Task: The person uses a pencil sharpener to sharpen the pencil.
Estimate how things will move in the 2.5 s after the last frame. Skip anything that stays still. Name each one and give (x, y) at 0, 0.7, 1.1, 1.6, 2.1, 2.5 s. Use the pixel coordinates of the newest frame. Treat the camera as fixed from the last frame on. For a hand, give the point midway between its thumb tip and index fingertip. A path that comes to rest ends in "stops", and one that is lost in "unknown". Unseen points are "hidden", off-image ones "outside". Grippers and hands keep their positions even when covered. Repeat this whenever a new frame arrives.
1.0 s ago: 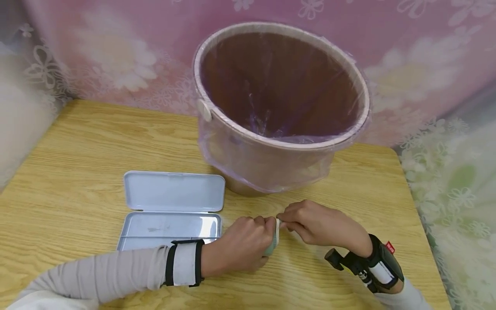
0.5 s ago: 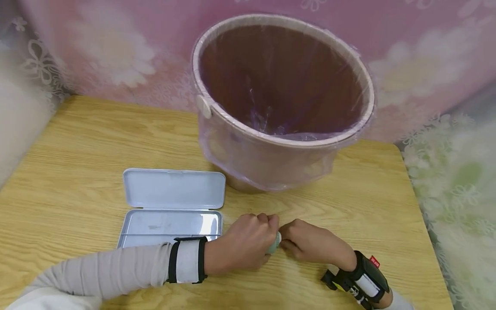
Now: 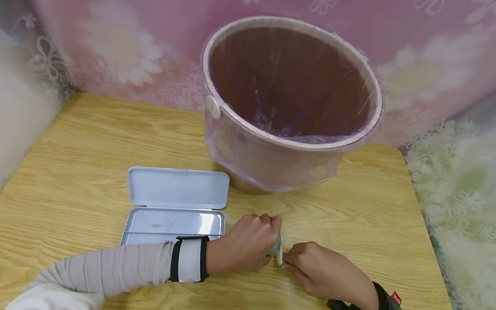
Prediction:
right hand: (291, 273) (290, 231) (286, 226) (286, 252) (294, 251) (287, 222)

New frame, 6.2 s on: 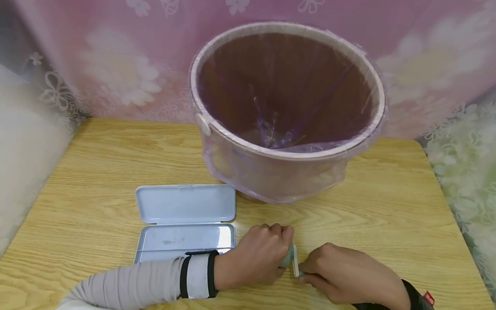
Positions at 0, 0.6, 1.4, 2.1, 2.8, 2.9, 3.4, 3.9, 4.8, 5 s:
right hand: (312, 282) (304, 241) (309, 284) (299, 241) (308, 281) (310, 283) (312, 262) (301, 240) (300, 285) (303, 290)

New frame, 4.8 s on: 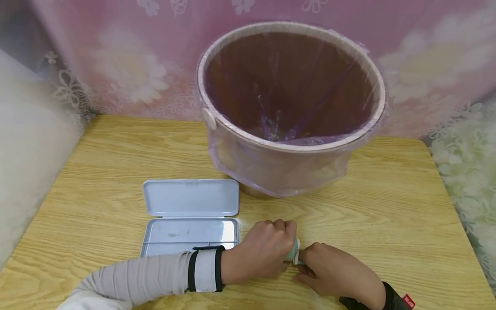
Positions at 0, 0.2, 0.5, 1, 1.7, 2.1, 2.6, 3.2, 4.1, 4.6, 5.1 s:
right hand: (302, 279) (304, 284) (312, 266) (305, 229) (307, 265) (312, 257) (308, 230) (301, 233) (316, 253) (309, 228) (301, 239)

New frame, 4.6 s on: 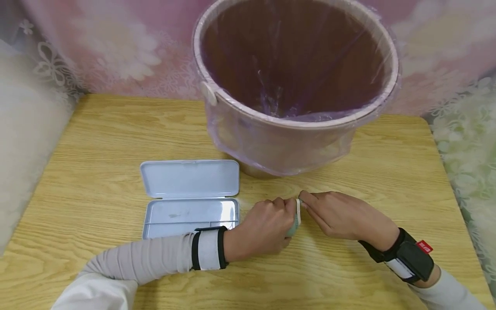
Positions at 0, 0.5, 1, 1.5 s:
right hand: (310, 209) (301, 219) (308, 245) (318, 240)

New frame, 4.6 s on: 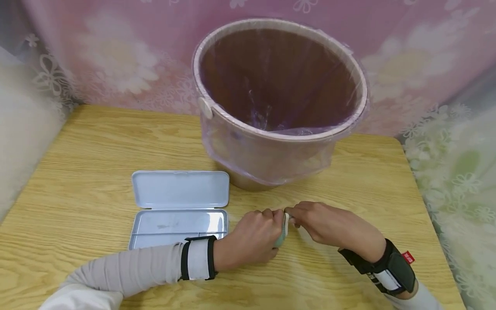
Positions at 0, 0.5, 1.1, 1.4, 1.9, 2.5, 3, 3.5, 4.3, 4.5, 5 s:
right hand: (296, 223) (290, 237) (301, 258) (302, 244) (291, 227) (296, 254) (302, 252) (291, 223) (297, 260) (301, 259) (297, 228)

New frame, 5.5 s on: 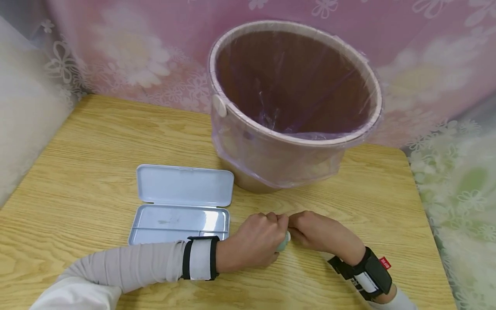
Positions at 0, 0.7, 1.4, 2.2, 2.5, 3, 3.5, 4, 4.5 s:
right hand: (291, 233) (303, 264) (294, 225) (293, 254) (302, 266) (305, 255) (306, 245) (299, 229) (299, 263)

